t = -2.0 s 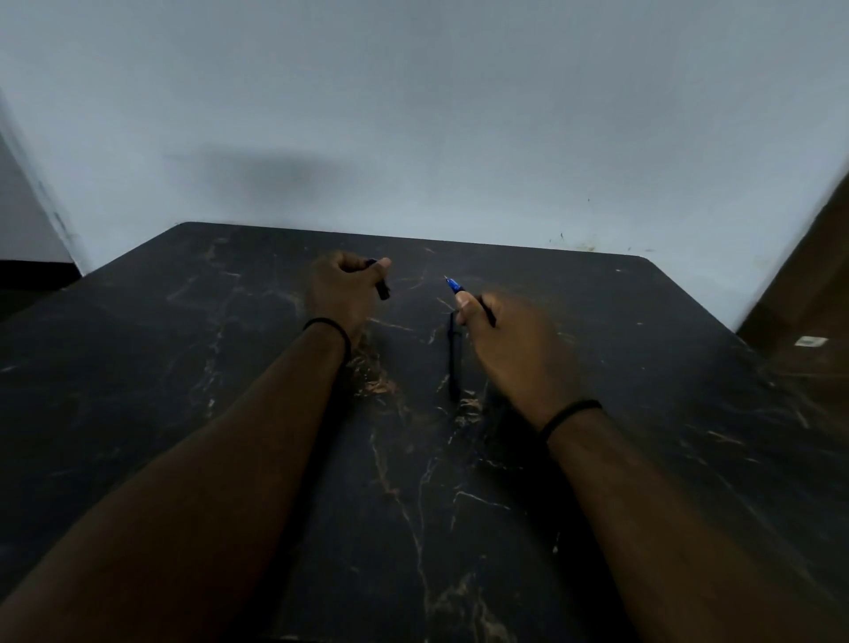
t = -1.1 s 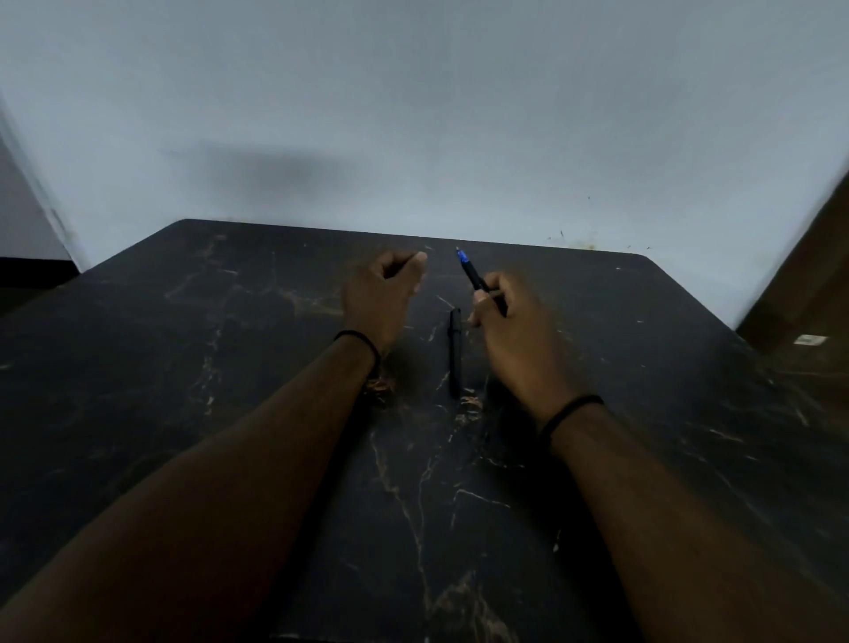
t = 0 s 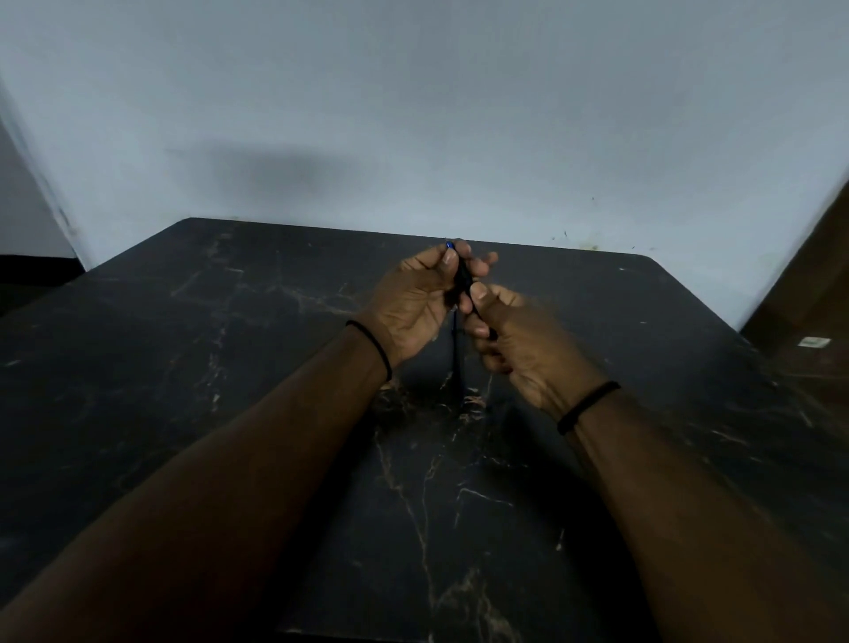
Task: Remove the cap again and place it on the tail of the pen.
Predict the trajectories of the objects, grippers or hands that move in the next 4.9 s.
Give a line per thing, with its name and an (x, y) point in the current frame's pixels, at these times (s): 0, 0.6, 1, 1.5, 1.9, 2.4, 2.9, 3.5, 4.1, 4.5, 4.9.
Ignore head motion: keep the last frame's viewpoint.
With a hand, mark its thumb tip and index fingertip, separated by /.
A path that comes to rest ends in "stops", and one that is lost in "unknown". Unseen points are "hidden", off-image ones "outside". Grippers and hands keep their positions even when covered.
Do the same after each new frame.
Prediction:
right hand: (472, 282)/(466, 309) (477, 280)/(466, 309) (474, 292)/(465, 302) (478, 291)/(471, 301) (481, 291)/(462, 304) (483, 294)/(465, 301) (477, 295)/(466, 308) (468, 298)/(478, 295) (471, 289)/(474, 295) (467, 300)/(476, 297) (475, 298)/(475, 303)

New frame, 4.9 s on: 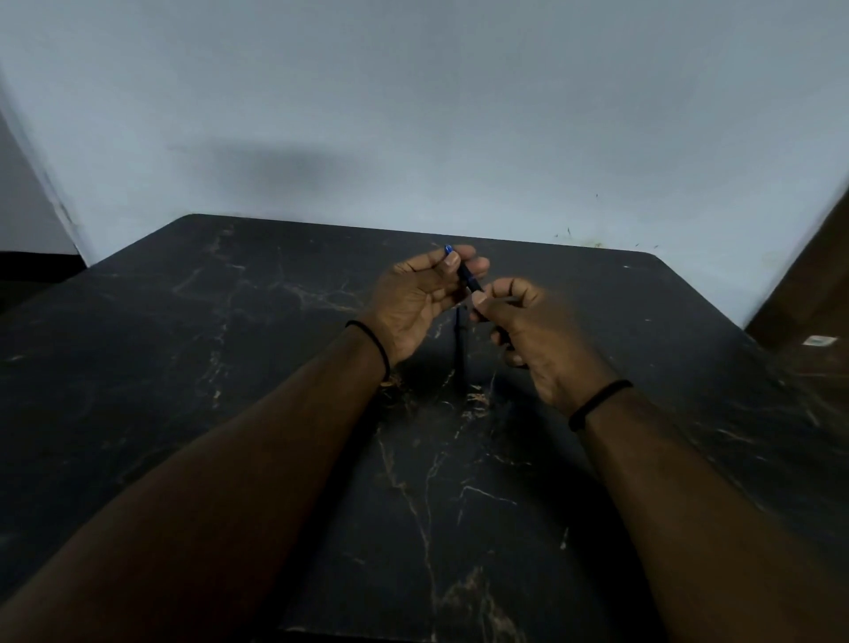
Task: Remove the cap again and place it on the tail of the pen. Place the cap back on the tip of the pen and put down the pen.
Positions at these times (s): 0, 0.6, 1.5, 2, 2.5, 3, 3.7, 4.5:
black pen barrel: (497, 323) (498, 325) (498, 329) (506, 317) (516, 318) (542, 291) (518, 285) (491, 277)
black pen grip with blue tip: (458, 264) (461, 265) (437, 252) (418, 252) hidden hidden (402, 329) hidden
blue ink refill: hidden hidden (464, 282) (488, 280) (501, 272) (543, 246) (534, 230) (589, 253)
left hand: (459, 262)/(472, 255) (460, 264)/(475, 258) (437, 247)/(450, 244) (414, 236)/(426, 246) (417, 292)/(394, 304) (475, 265)/(459, 269) (518, 302)/(517, 303) (494, 288)/(490, 284)
right hand: (478, 295)/(478, 299) (475, 294)/(478, 298) (480, 292)/(471, 291) (487, 276)/(480, 284) (504, 271)/(496, 275) (540, 249)/(535, 250) (531, 241)/(528, 236) (589, 253)/(587, 255)

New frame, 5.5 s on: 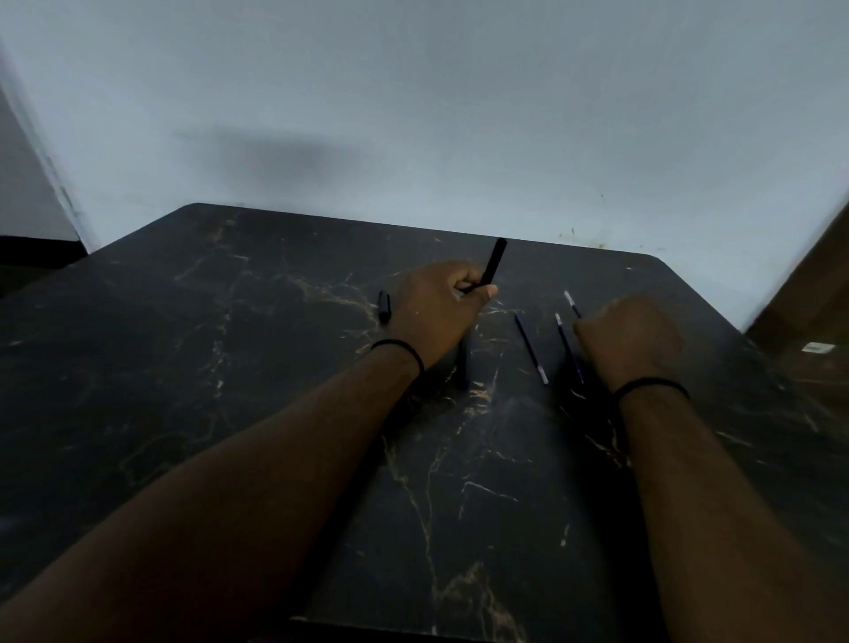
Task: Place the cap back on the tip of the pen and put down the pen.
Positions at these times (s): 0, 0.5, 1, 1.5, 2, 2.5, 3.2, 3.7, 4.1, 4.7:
black pen barrel: (490, 273) (489, 272) (488, 273) (489, 274) (489, 273) (488, 273) (474, 267) (473, 274) (473, 278) (487, 278)
blue ink refill: (581, 320) (579, 344) (564, 346) (561, 347) (562, 347) hidden hidden hidden hidden hidden
blue ink refill: (531, 349) (531, 349) (531, 349) (531, 349) (531, 349) (531, 349) (498, 361) (555, 245) (569, 239) (512, 258)
left hand: (491, 283)/(486, 280) (491, 285)/(486, 283) (493, 286)/(489, 286) (491, 285)/(488, 285) (492, 285)/(488, 286) (491, 285)/(486, 285) (477, 278)/(472, 285) (474, 281)/(471, 274) (472, 284)/(473, 276) (489, 285)/(490, 279)
right hand: (580, 315)/(593, 339) (569, 314)/(578, 335) (559, 349)/(568, 346) (557, 350)/(563, 342) (558, 346)/(565, 344) (526, 319)/(545, 345) (489, 330)/(499, 339) (547, 256)/(561, 256) (562, 243)/(569, 244) (519, 251)/(529, 250)

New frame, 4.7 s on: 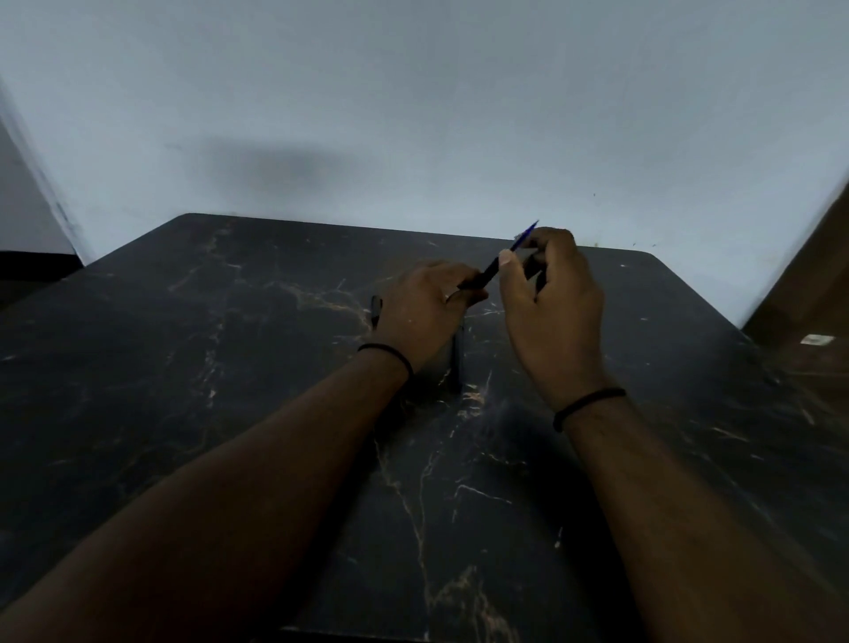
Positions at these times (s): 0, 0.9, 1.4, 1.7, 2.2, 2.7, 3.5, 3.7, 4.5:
black pen barrel: (478, 281) (494, 288) (485, 296) (484, 298) (485, 305) (474, 330) (468, 329) (472, 323) (496, 301)
black pen grip with blue tip: hidden hidden hidden hidden hidden (389, 269) (406, 271) (417, 271) (450, 269)
blue ink refill: (501, 260) (504, 244) (492, 251) (491, 253) (479, 262) (433, 313) (429, 308) (438, 298) hidden
left hand: (480, 287)/(481, 282) (404, 299)/(373, 305) (404, 302)/(374, 274) (399, 298)/(387, 295) (402, 254)/(393, 290) (371, 234)/(396, 267) (386, 231)/(410, 263) (397, 237)/(419, 267) (446, 263)/(454, 268)
right hand: (507, 253)/(518, 252) (491, 268)/(497, 281) (481, 276)/(493, 293) (481, 277)/(492, 293) (474, 280)/(484, 299) (444, 323)/(454, 342) (436, 324)/(450, 344) (443, 315)/(452, 330) (477, 293)/(478, 303)

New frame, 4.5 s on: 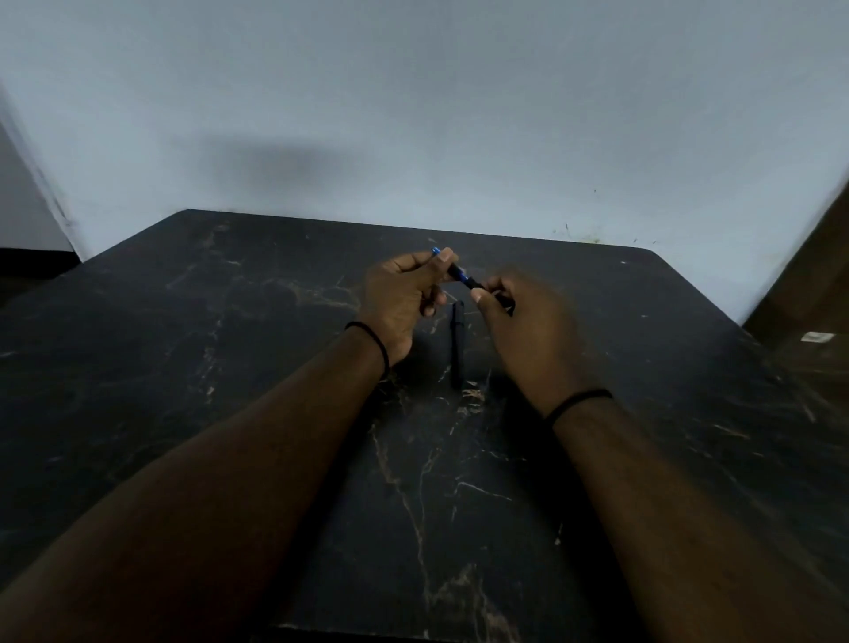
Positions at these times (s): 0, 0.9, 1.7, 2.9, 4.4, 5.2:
black pen barrel: (496, 297) (495, 296) (496, 297) (492, 300) (496, 295) (479, 311)
black pen grip with blue tip: (450, 265) (448, 263) (449, 263) (447, 266) (458, 249) (432, 288)
left hand: (445, 259)/(453, 264) (445, 260)/(455, 261) (444, 260)/(454, 261) (445, 262)/(455, 262) (383, 296)/(376, 296) (393, 250)/(399, 261)
right hand: (477, 289)/(478, 299) (475, 286)/(484, 291) (477, 282)/(482, 302) (475, 288)/(476, 306) (483, 280)/(480, 302) (461, 305)/(462, 314)

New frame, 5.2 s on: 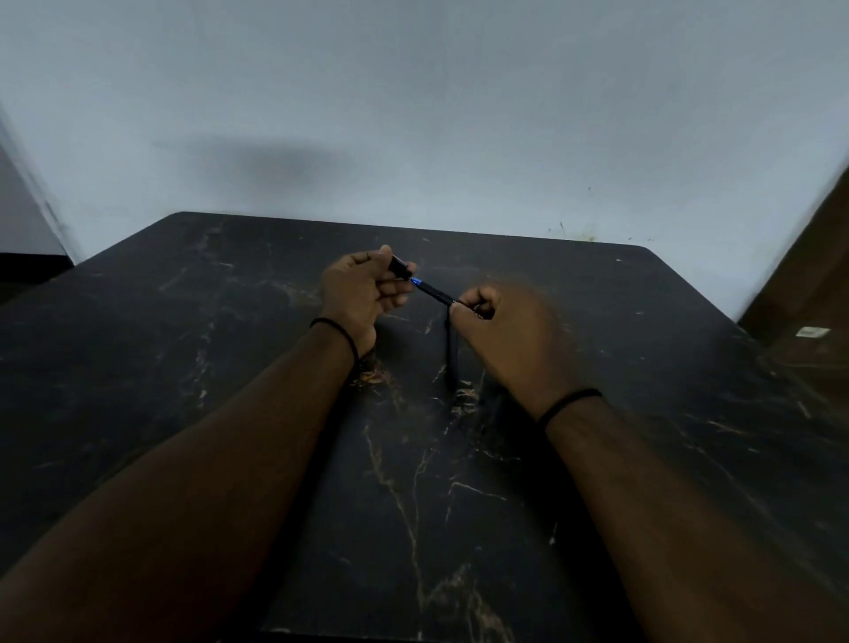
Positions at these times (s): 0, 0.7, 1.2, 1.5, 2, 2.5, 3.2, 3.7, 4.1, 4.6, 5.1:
black pen cap: (399, 268) (435, 285) (445, 280) (478, 270) (462, 315) stops
black pen barrel: (474, 310) (475, 313) (482, 310) (512, 302) (475, 346) (461, 352) stops
left hand: (387, 250)/(393, 261) (425, 261)/(420, 274) (432, 256)/(428, 273) (422, 275)/(426, 281) (446, 309)/(427, 326) (440, 312)/(438, 321) (449, 313)/(456, 298) (449, 340)/(456, 299) stops
right hand: (455, 304)/(456, 314) (455, 302)/(464, 319) (463, 298)/(478, 320) (499, 290)/(498, 308) (474, 329)/(484, 334) (466, 330)/(465, 337) (467, 332)/(472, 350) (467, 333)/(475, 355) (468, 332)/(481, 355) (471, 328)/(470, 343) (464, 328)/(469, 345)

